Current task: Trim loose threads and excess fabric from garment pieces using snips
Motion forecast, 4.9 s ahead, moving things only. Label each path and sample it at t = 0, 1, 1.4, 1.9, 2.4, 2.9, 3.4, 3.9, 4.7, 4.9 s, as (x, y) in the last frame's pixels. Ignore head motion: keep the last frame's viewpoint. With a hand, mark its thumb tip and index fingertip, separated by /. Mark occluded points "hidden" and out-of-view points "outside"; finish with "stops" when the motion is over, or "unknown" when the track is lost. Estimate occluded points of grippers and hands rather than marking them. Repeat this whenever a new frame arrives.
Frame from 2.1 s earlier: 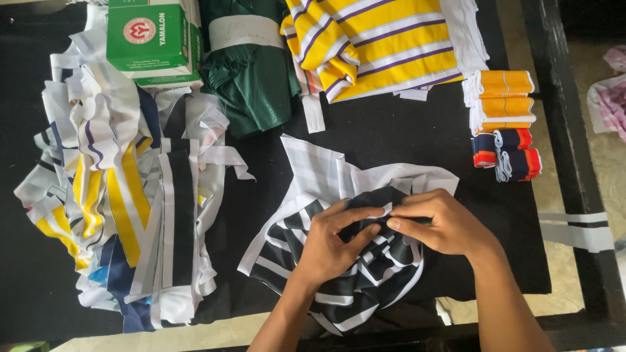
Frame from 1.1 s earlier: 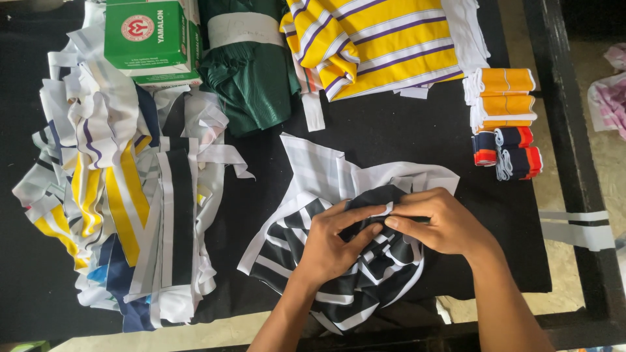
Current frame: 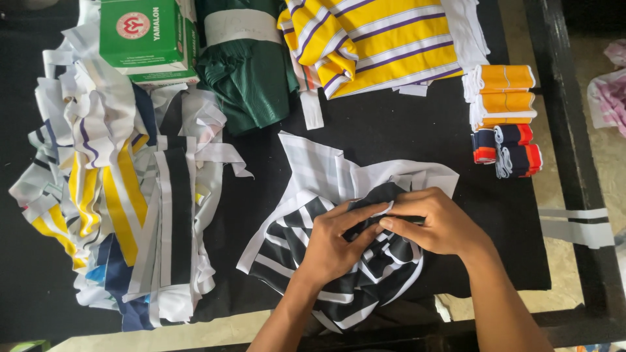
left hand: (381, 227)/(386, 205) (379, 229)/(386, 206) (382, 227)/(389, 206) (369, 230)/(381, 198) (367, 224)/(379, 214) (371, 227)/(381, 211) stops

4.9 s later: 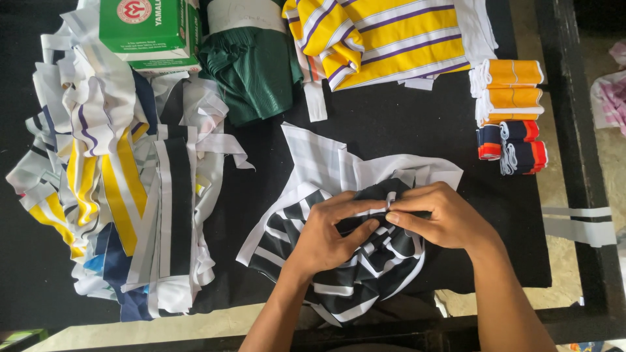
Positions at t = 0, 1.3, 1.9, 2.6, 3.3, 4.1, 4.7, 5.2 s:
small dark thread snips: (403, 212) (401, 212) (400, 214) (399, 215) (398, 216) (396, 216) stops
right hand: (392, 216)/(376, 213) (389, 215)/(372, 209) (387, 218)/(371, 212) (387, 219)/(370, 211) (385, 219)/(370, 213) (386, 220)/(372, 216) (382, 221)/(367, 215) (379, 222)/(366, 218)

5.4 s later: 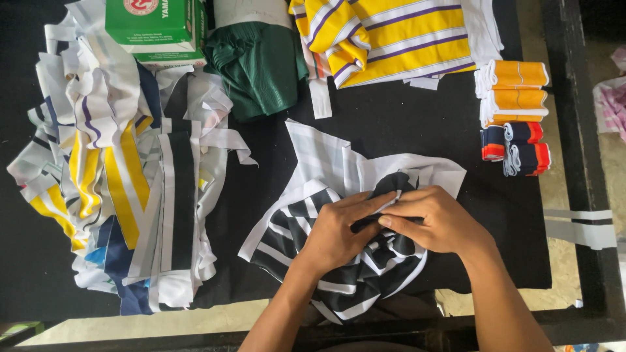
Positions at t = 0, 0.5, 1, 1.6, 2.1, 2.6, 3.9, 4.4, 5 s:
small dark thread snips: (397, 216) (433, 201) (432, 201) (446, 196) (428, 189) (427, 196) (409, 205) stops
left hand: (382, 224)/(391, 195) (375, 224)/(389, 196) (369, 214)/(374, 185) (358, 213)/(339, 221) (354, 221)/(374, 220) (379, 217)/(380, 198) (382, 215)/(386, 197) stops
right hand: (384, 219)/(371, 214) (414, 216)/(407, 187) (406, 209)/(407, 213) (426, 207)/(429, 213) (404, 188)/(405, 191) (406, 197)/(399, 178) (395, 210)/(391, 215) stops

